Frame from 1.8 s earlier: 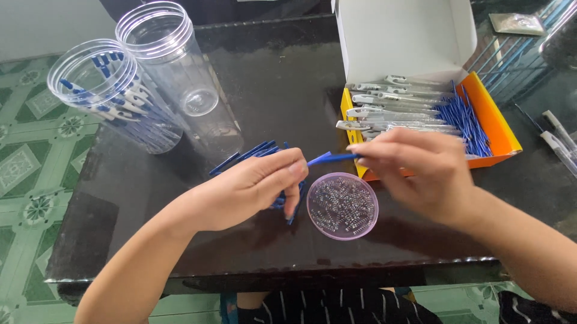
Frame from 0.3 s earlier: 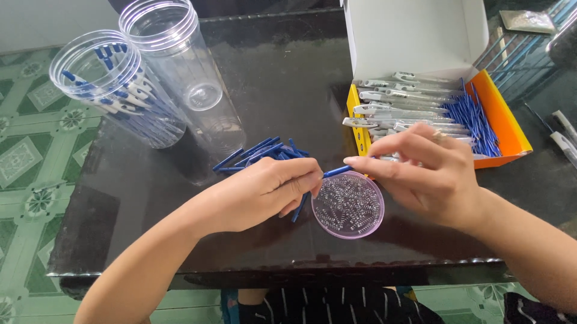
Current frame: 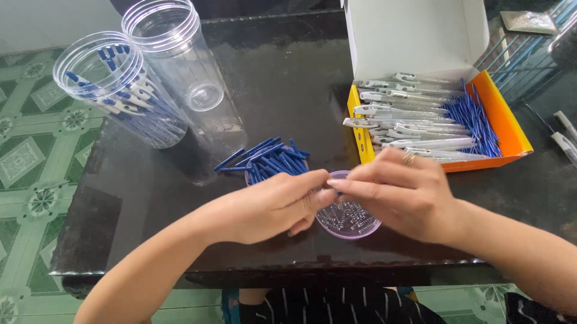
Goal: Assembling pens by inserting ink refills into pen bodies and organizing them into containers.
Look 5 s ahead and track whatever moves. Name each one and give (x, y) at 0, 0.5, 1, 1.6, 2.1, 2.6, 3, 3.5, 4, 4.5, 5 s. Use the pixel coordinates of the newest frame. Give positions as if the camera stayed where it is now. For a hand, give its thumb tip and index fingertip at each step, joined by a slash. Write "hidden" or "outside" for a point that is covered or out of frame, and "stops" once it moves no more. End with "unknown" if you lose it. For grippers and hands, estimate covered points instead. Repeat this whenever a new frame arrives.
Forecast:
white and clear pen body: hidden (301, 221) (297, 222) (289, 210) (317, 165) (317, 165) (27, 38) (67, 51) (69, 66) stops
blue pen plunger: (334, 189) hidden hidden (338, 181) (362, 141) (361, 145) (213, 90) (28, 22) (20, 38) stops
white and clear pen body: hidden hidden hidden hidden hidden hidden hidden hidden (413, 88) (336, 192) (306, 185)
left hand: (331, 193)/(323, 212) (327, 181)/(342, 177) (330, 177)/(342, 177) (329, 174)/(337, 142) (315, 171)/(302, 192) (317, 177)/(320, 177) (26, 39)/(37, 42) (60, 22)/outside (166, 41)/(158, 36) (335, 208)/(343, 173) (312, 194)/(319, 182)
right hand: (350, 191)/(333, 183) (342, 227)/(342, 221) (355, 228)/(334, 222) (352, 189)/(335, 179) (368, 146)/(358, 136) (365, 148)/(356, 141) (441, 81)/(422, 78) (397, 103)/(400, 106) (419, 99)/(415, 94) (347, 204)/(339, 187) (354, 202)/(349, 199)

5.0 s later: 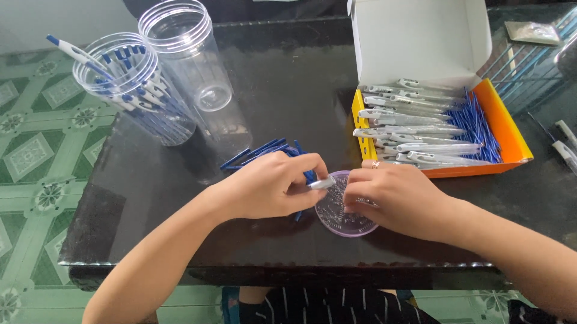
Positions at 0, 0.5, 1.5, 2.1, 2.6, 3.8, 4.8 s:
white and clear pen body: (311, 186) (316, 189) (323, 196) (324, 191) (326, 193) hidden (234, 141)
thin blue ink refill: hidden hidden hidden hidden (475, 73) (336, 152) (266, 116)
left hand: (318, 195)/(324, 184) (321, 200)/(328, 186) (333, 209)/(337, 190) (332, 204)/(333, 188) (335, 205)/(339, 186) (313, 170)/(314, 175) (251, 181)/(257, 151)
right hand: (357, 205)/(352, 201) (352, 214)/(350, 208) (350, 186)/(349, 180) (472, 119)/(483, 128) (487, 51)/(490, 57) (364, 187)/(353, 154) (356, 186)/(349, 169)

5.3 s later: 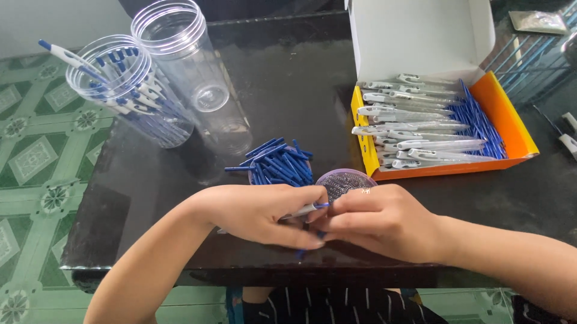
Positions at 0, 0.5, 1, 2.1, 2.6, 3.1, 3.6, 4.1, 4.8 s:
white and clear pen body: (288, 215) (291, 183) (288, 174) (288, 193) (281, 188) (78, 62) hidden hidden hidden
thin blue ink refill: (320, 206) (320, 177) hidden hidden hidden hidden hidden hidden hidden
blue pen plunger: (311, 243) (345, 172) (344, 166) (343, 199) (345, 199) hidden hidden hidden hidden
left hand: (318, 245)/(306, 225) (319, 185)/(316, 195) (312, 175)/(330, 163) (333, 198)/(351, 166) (328, 192)/(344, 176) (17, 23)/outside (76, 26)/(99, 33) (244, 103)/(240, 112) (326, 205)/(329, 207)
right hand: (331, 238)/(318, 227) (353, 182)/(347, 174) (356, 178)/(353, 167) (336, 214)/(353, 204) (335, 227)/(350, 198) (356, 182)/(356, 162) (415, 120)/(411, 120) (414, 147)/(413, 147) (351, 207)/(349, 186)

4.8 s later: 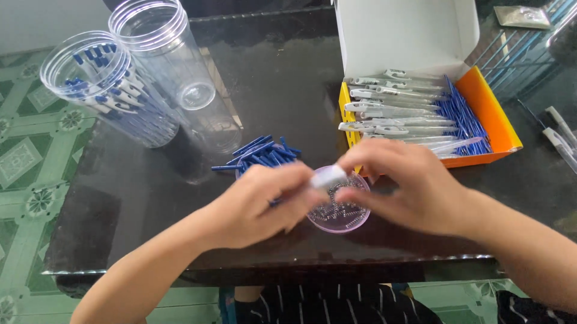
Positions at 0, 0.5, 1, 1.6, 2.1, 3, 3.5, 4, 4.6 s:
white and clear pen body: (326, 178) (297, 161) (303, 177) (308, 189) (303, 186) (299, 184) (305, 182) (311, 187) (308, 190)
thin blue ink refill: hidden hidden hidden hidden hidden hidden (457, 67) (404, 135) (383, 158)
left hand: (314, 201)/(318, 203) (308, 166)/(309, 163) (316, 184)/(322, 177) (319, 195)/(326, 190) (321, 194)/(328, 188) (315, 179)/(326, 178) (318, 188)/(326, 186) (321, 196)/(332, 192) (321, 201)/(345, 172)
right hand: (340, 202)/(338, 181) (343, 198)/(350, 195) (349, 211)/(359, 211) (354, 173)/(344, 171) (352, 177)/(340, 171) (448, 86)/(453, 81) (469, 81)/(470, 85) (418, 122)/(418, 118) (386, 157)/(387, 153)

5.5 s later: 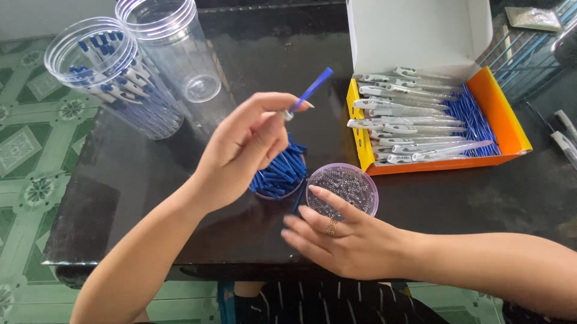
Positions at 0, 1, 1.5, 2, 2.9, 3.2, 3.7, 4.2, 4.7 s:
white and clear pen body: (281, 119) (293, 154) (294, 155) (295, 155) (273, 163) (277, 165) (293, 165) (310, 166) (307, 181)
thin blue ink refill: (309, 91) (344, 144) (345, 143) (347, 145) (350, 151) (348, 152) (338, 147) hidden hidden
blue pen plunger: (298, 198) (349, 215) (384, 140) (383, 138) (381, 147) (386, 144) (385, 137) (359, 157) (350, 180)
left hand: (278, 121)/(301, 107) (308, 153)/(333, 146) (308, 155)/(333, 147) (309, 156)/(334, 148) (303, 153)/(331, 149) (316, 166)/(333, 150) (311, 159)/(329, 144) (319, 172)/(342, 147) (331, 197)/(333, 153)
right hand: (311, 249)/(286, 236) (367, 200)/(341, 200) (394, 147)/(379, 132) (394, 145)/(378, 129) (402, 153)/(385, 140) (381, 153)/(401, 129) (412, 138)/(399, 123) (383, 154)/(370, 144) (367, 175)/(344, 164)

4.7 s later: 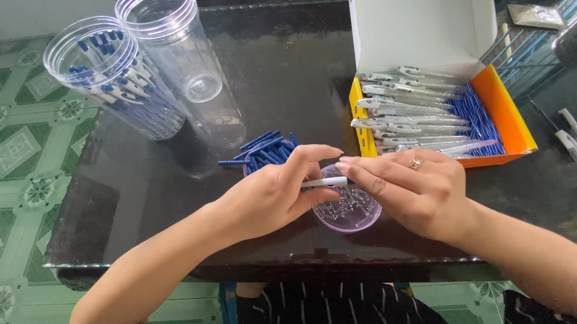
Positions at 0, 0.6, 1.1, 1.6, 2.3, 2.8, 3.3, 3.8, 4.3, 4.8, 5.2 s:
white and clear pen body: (308, 184) (194, 112) hidden hidden hidden hidden hidden hidden hidden hidden hidden
blue pen plunger: (351, 182) (235, 119) hidden hidden hidden hidden hidden hidden hidden hidden hidden
white and clear pen body: (393, 124) (393, 124) (393, 124) (389, 120) (267, 134) (299, 161) (314, 192) (315, 192) (316, 187) (313, 193) (315, 194)
thin blue ink refill: hidden hidden hidden hidden hidden hidden hidden hidden hidden (406, 153) (378, 161)
left hand: (332, 199)/(334, 155) (192, 97)/(224, 91) (76, 13)/outside (236, 82)/(234, 77) (283, 126)/(287, 157) (316, 169)/(301, 185) (330, 205)/(313, 213) (329, 205)/(312, 217) (329, 197)/(311, 212) (328, 200)/(348, 192) (329, 201)/(354, 183)
right hand: (368, 178)/(345, 167) (358, 180)/(360, 133) (422, 115)/(418, 108) (381, 128)/(381, 116) (344, 216)/(346, 211) (340, 194)/(339, 191) (352, 181)/(343, 180) (410, 118)/(413, 111) (485, 93)/(492, 97) (437, 133)/(434, 131) (397, 158)/(386, 153)

